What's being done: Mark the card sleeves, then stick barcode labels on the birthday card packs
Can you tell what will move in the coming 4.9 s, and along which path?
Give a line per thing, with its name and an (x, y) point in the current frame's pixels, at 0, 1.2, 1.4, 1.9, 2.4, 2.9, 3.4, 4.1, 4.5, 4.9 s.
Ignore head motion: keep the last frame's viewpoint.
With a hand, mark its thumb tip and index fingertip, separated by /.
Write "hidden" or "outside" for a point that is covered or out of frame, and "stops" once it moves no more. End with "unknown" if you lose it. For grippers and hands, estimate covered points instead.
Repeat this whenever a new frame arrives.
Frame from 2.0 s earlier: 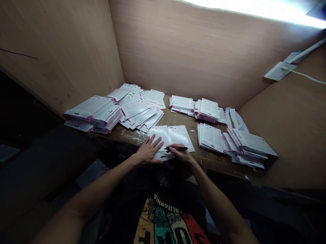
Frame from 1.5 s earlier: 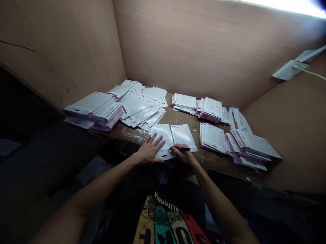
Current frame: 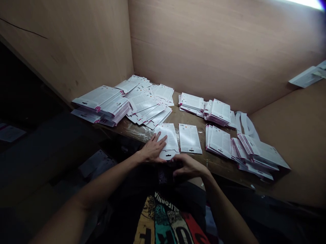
black pen: (174, 163) (197, 140) (197, 142) (185, 151) (191, 149) (171, 163) (174, 149) (199, 141) (185, 149) (180, 152)
white card sleeve: (168, 141) (188, 138) (192, 136) (192, 136) (192, 136) (192, 136) (192, 136) hidden hidden hidden
white card sleeve: hidden (155, 122) (165, 134) (167, 141) (167, 141) (168, 143) (167, 139) (191, 137) stops
white card sleeve: hidden hidden hidden hidden hidden hidden hidden (159, 121) (164, 140) (164, 141)
left hand: (165, 161)/(166, 145) (164, 144)/(159, 131) (165, 148)/(165, 139) (164, 150)/(166, 144) (164, 152)/(166, 145) (164, 165)/(167, 145) (164, 153)/(168, 146) (163, 147)/(159, 133) (158, 147)/(162, 140) (159, 149)/(162, 142)
right hand: (173, 173)/(171, 165) (196, 143)/(197, 140) (192, 139)/(188, 143) (178, 149)/(176, 151) (180, 148)/(178, 152) (172, 165)/(171, 165) (174, 149)/(175, 147) (199, 142)/(199, 140) (180, 144)/(176, 147) (172, 147)/(170, 151)

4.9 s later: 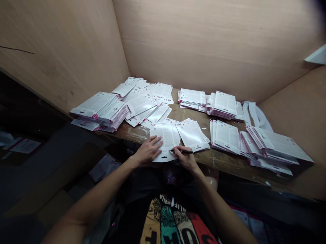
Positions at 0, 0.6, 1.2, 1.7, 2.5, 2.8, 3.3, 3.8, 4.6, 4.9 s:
black pen: (182, 152) (183, 150) (167, 146) (171, 150) (207, 134) (183, 152) (184, 153) (178, 155) (174, 160) (172, 148)
white card sleeve: (166, 142) (166, 142) (164, 142) (164, 138) (190, 138) stops
left hand: (161, 151)/(163, 143) (161, 151)/(164, 143) (163, 165)/(164, 143) (160, 155)/(161, 149) (164, 150)/(167, 142) (161, 155)/(163, 146) (161, 155)/(164, 147) (162, 158)/(164, 147) (162, 166)/(164, 147) (161, 152)/(162, 147)
right hand: (174, 148)/(172, 152) (175, 147)/(171, 148) (170, 144)/(168, 145) (169, 154)/(170, 151) (205, 136)/(205, 137) (176, 149)/(173, 150) (176, 151)/(175, 152) (173, 154)/(170, 152) (172, 174)/(170, 165) (170, 151)/(172, 148)

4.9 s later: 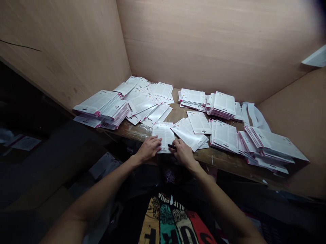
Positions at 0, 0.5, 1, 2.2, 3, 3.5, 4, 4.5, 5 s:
black pen: (172, 146) (203, 117) (196, 117) (198, 137) (193, 138) (194, 139) (164, 120) (211, 135) (207, 157)
white card sleeve: (188, 135) (188, 135) (195, 141) hidden hidden hidden hidden hidden hidden
white card sleeve: (164, 138) (172, 137) (185, 130) hidden (198, 93) stops
white card sleeve: hidden hidden hidden hidden hidden hidden hidden (182, 134) (188, 142)
white card sleeve: hidden hidden hidden hidden hidden hidden hidden (173, 118) (184, 120)
left hand: (161, 150)/(163, 146) (163, 152)/(172, 141) (189, 153)/(186, 138) unknown
right hand: (170, 149)/(172, 146) (200, 121)/(206, 121) (191, 122)/(196, 124) (197, 135)/(196, 136) (193, 140)/(192, 141) (192, 142)/(191, 142) (160, 113)/(162, 116) (207, 129)/(201, 136) (198, 154)/(196, 155)

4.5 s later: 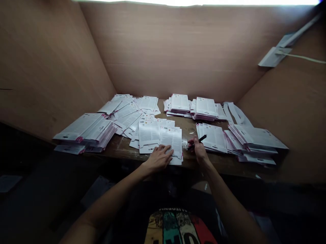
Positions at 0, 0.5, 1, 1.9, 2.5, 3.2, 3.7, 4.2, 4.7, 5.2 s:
black pen: (199, 141) (199, 163) (207, 161) (183, 166) (187, 164) (205, 154) (217, 152) (206, 161) (209, 155) (185, 158)
white card sleeve: (172, 144) (179, 152) (179, 152) (179, 155) (180, 156) (189, 148) hidden hidden hidden hidden
white card sleeve: hidden hidden hidden hidden (170, 141) (165, 152) (183, 148) stops
white card sleeve: (149, 136) (157, 136) stops
left hand: (170, 157)/(172, 149) (175, 163)/(176, 151) (175, 163)/(176, 151) (177, 179)/(174, 164) (175, 165)/(178, 160) (158, 173)/(164, 155) (184, 167)/(183, 153) (187, 172)/(184, 155) stops
right hand: (193, 136)/(190, 143) (189, 162)/(188, 163) (195, 157)/(192, 161) (185, 176)/(184, 167) (186, 168)/(191, 167) (204, 156)/(205, 152) (212, 153)/(207, 158) (196, 159)/(195, 160) (201, 156)/(198, 157) (191, 161)/(188, 160)

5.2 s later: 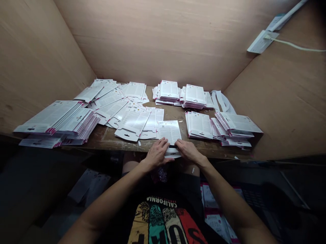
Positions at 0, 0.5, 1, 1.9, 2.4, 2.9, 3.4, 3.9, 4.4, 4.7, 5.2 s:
black pen: (173, 146) (179, 149) (177, 144) (199, 139) (191, 146) (187, 144) (173, 142) (173, 146) (178, 131) (177, 152) (176, 148)
left hand: (174, 160)/(171, 145) (172, 161)/(169, 149) (169, 147)/(171, 145) (167, 153)/(170, 143) (172, 156)/(171, 144) (172, 159)/(171, 144) (171, 158)/(170, 139) (170, 158)/(169, 139) (170, 160)/(169, 137) (171, 158)/(170, 142) (153, 153)/(151, 137)
right hand: (179, 148)/(176, 148) (179, 160)/(176, 151) (176, 146)/(179, 144) (196, 135)/(191, 139) (183, 144)/(181, 145) (184, 144)/(180, 144) (179, 140)/(177, 141) (179, 145)/(176, 146) (176, 143)/(179, 143) (178, 159)/(177, 152) (180, 150)/(176, 143)

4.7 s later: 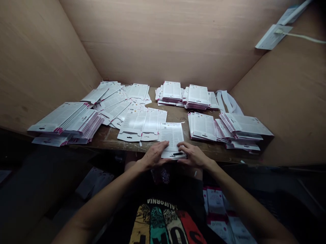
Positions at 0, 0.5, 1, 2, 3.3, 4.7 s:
black pen: (178, 154) (178, 149) (197, 141) (187, 153) (182, 150) (194, 154)
white card sleeve: (151, 125) (151, 125) (168, 136) (168, 137) (172, 139) hidden
white card sleeve: (132, 125) (132, 125) (132, 125) (132, 125) (132, 125) (175, 142)
left hand: (171, 160)/(171, 144) (154, 154)/(152, 138) (166, 154)/(171, 145) (172, 158)/(172, 146) (171, 152)/(172, 144) (174, 165)/(174, 147)
right hand: (179, 161)/(178, 154) (182, 151)/(177, 144) (193, 139)/(189, 139) (180, 151)/(176, 149) (179, 152)/(179, 150) (185, 151)/(183, 152)

